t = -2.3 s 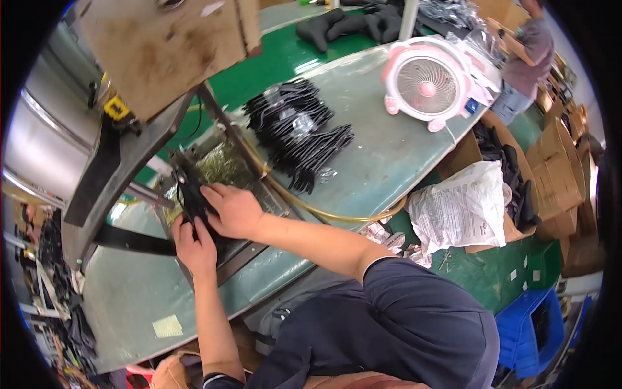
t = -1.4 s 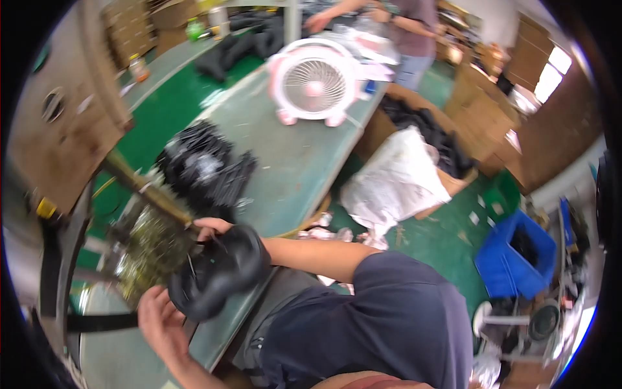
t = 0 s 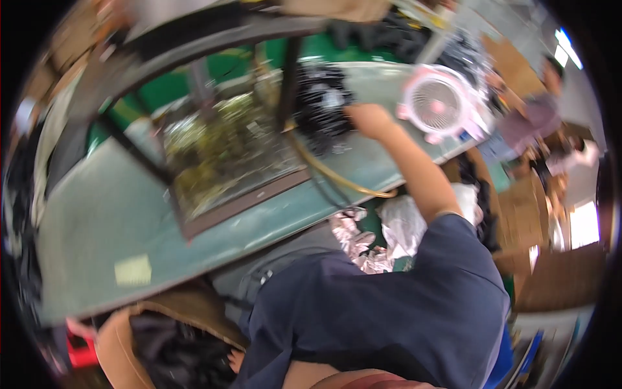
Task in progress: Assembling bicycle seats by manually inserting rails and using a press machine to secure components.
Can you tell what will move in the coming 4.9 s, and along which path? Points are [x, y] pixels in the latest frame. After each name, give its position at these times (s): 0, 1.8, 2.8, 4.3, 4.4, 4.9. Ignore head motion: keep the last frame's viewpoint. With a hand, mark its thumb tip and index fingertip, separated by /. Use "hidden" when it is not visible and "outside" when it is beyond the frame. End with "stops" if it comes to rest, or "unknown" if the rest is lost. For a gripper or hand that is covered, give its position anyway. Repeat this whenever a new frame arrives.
black bicycle saddle: hidden [249, 199] [245, 208] [243, 196] [239, 177] [227, 159]
black metal saddle rail: hidden [278, 199] [256, 199] [237, 178] [234, 165] [223, 138]
left hand: [234, 336]/[222, 341] [204, 188]/[202, 181] [196, 191]/[202, 183] [223, 198]/[215, 199] [225, 189]/[216, 189] [221, 160]/[214, 169]
right hand: [354, 122]/[350, 117] [283, 192]/[278, 182] [245, 193]/[245, 188] [245, 182]/[246, 154] [247, 187]/[250, 151] [241, 162]/[241, 154]

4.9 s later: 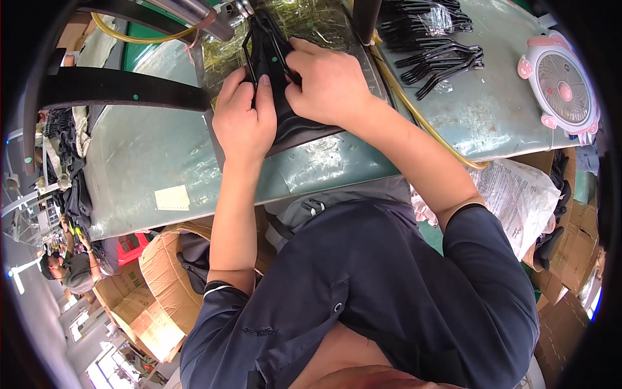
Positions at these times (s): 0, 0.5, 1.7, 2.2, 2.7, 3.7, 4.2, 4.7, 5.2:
black bicycle saddle: [275, 78] [265, 59] hidden hidden hidden hidden hidden hidden hidden
black bicycle saddle: hidden hidden hidden hidden [220, 254] [194, 273] [265, 158] [294, 154] [292, 158]
black metal saddle rail: [268, 51] [257, 37] hidden hidden hidden hidden hidden hidden hidden
black metal saddle rail: hidden hidden hidden hidden [468, 52] [454, 72] [435, 98] [322, 162] [294, 164]
left hand: [265, 80]/[257, 92] [254, 61]/[245, 71] [222, 154]/[224, 141] [236, 259]/[236, 269] [232, 254]/[226, 266] [161, 280]/[152, 281] [227, 132]/[209, 120] [240, 132]/[234, 118] [220, 134]/[229, 122]
right hand: [296, 82]/[297, 70] [280, 63]/[286, 53] unknown

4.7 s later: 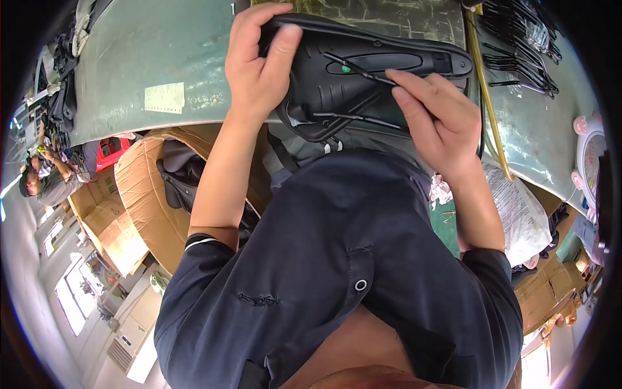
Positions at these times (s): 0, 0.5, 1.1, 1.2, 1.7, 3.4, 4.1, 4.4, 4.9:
black bicycle saddle: [348, 76] [340, 80] [352, 54] [353, 26] outside hidden hidden hidden hidden
black bicycle saddle: hidden hidden hidden hidden hidden hidden [245, 223] [235, 224] [150, 103]
black metal saddle rail: [384, 99] [349, 87] [362, 27] [350, 7] outside hidden hidden hidden hidden
black metal saddle rail: hidden hidden hidden hidden hidden hidden hidden [563, 85] [531, 72]
left hand: [287, 27]/[284, 8] [256, 24]/[272, 15] [323, 60]/[313, 27] [330, 48]/[312, 24] outside [229, 210]/[225, 213] [271, 231]/[256, 237] [253, 231]/[248, 236] [216, 129]/[203, 133]
right hand: [394, 91]/[389, 73] [360, 79]/[354, 66] [369, 9]/outside [371, 11]/outside outside [555, 97]/[550, 62] unknown

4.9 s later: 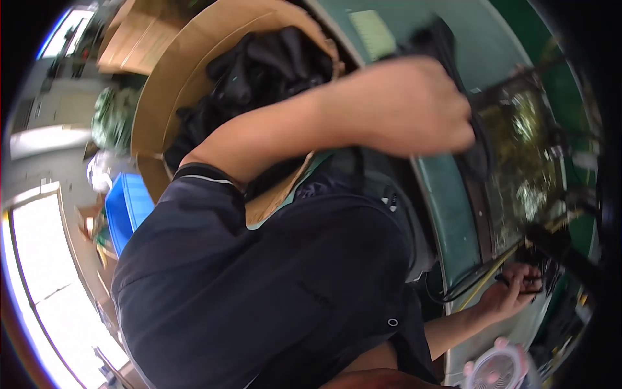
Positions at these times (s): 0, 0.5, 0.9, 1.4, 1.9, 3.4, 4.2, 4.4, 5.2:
black bicycle saddle: [445, 68] [463, 176] [472, 195] [468, 193] [468, 195] [524, 164] [490, 224] [524, 313] hidden
black metal saddle rail: [520, 284] [488, 260] [470, 223] [477, 217] [472, 215] [537, 160] [508, 197] hidden hidden
left hand: [433, 132]/[431, 124] [474, 157]/[502, 148] [489, 145]/[492, 137] [482, 126]/[483, 131] [484, 129]/[485, 133] [522, 158]/[511, 148] [511, 186]/[514, 184] [525, 191]/[525, 196] [247, 109]/[239, 109]
right hand: [515, 275]/[528, 270] [474, 274]/[497, 265] [476, 228]/[485, 221] [481, 222]/[489, 216] [479, 218]/[489, 213] [520, 176]/[535, 179] [500, 247]/[534, 242] [508, 275]/[520, 281] [502, 304]/[524, 291]

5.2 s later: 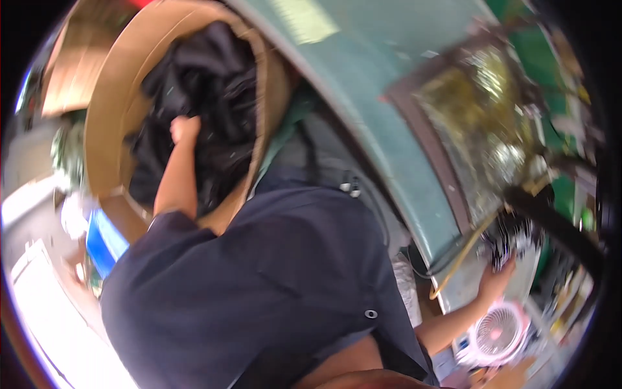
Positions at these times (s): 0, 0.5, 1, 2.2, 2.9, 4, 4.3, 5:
black bicycle saddle: hidden [199, 121] [168, 90] [400, 143] [408, 171] [416, 180] [476, 153] [501, 136]
black metal saddle rail: hidden [521, 304] [509, 283] [454, 214] [422, 192] [425, 186] [492, 145] [512, 132]
left hand: [186, 121]/[179, 123] [195, 125]/[178, 131] [161, 102]/[170, 108] [374, 102]/[381, 68] [425, 89]/[428, 97] [419, 148]/[444, 133] [462, 142]/[468, 132] [493, 128]/[500, 110]
right hand: [493, 262]/[513, 248] [512, 293]/[517, 290] [493, 281]/[506, 271] [465, 223]/[475, 206] [431, 195]/[438, 190] [437, 176]/[442, 171] [478, 164]/[501, 161] [504, 144]/[522, 150]

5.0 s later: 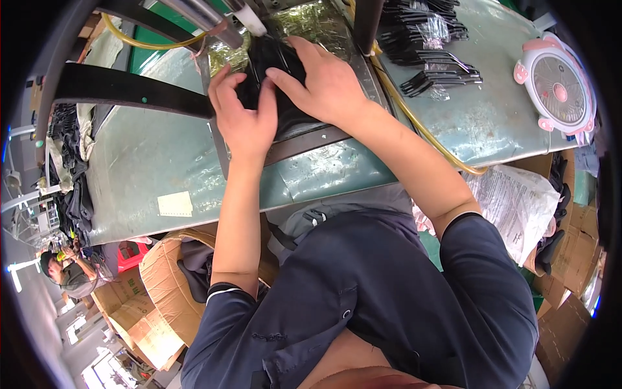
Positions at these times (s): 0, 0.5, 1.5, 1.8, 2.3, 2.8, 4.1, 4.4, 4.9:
black bicycle saddle: [272, 73] [362, 162] hidden hidden hidden hidden hidden hidden hidden
black bicycle saddle: hidden hidden hidden [225, 282] [228, 281] [189, 225] [294, 160] [290, 165] [283, 168]
black metal saddle rail: [267, 58] [347, 110] hidden hidden hidden hidden hidden hidden hidden
black metal saddle rail: hidden hidden hidden [470, 55] [484, 55] [470, 78] [310, 167] [287, 169] [288, 165]
left hand: [265, 82]/[243, 77] [297, 119]/[302, 104] [226, 282]/[227, 282] [253, 284]/[243, 290] [224, 296]/[229, 293] [218, 244]/[228, 227] [224, 150]/[230, 136] [225, 150]/[234, 134] [238, 143]/[238, 131]
right hand: [277, 73]/[295, 39] [374, 124]/[378, 73] [480, 70]/[466, 42] [480, 70]/[464, 41] [499, 72]/[496, 61] [459, 81]/[455, 61] [320, 155]/[308, 147] [298, 152]/[283, 148] [286, 149]/[281, 144]

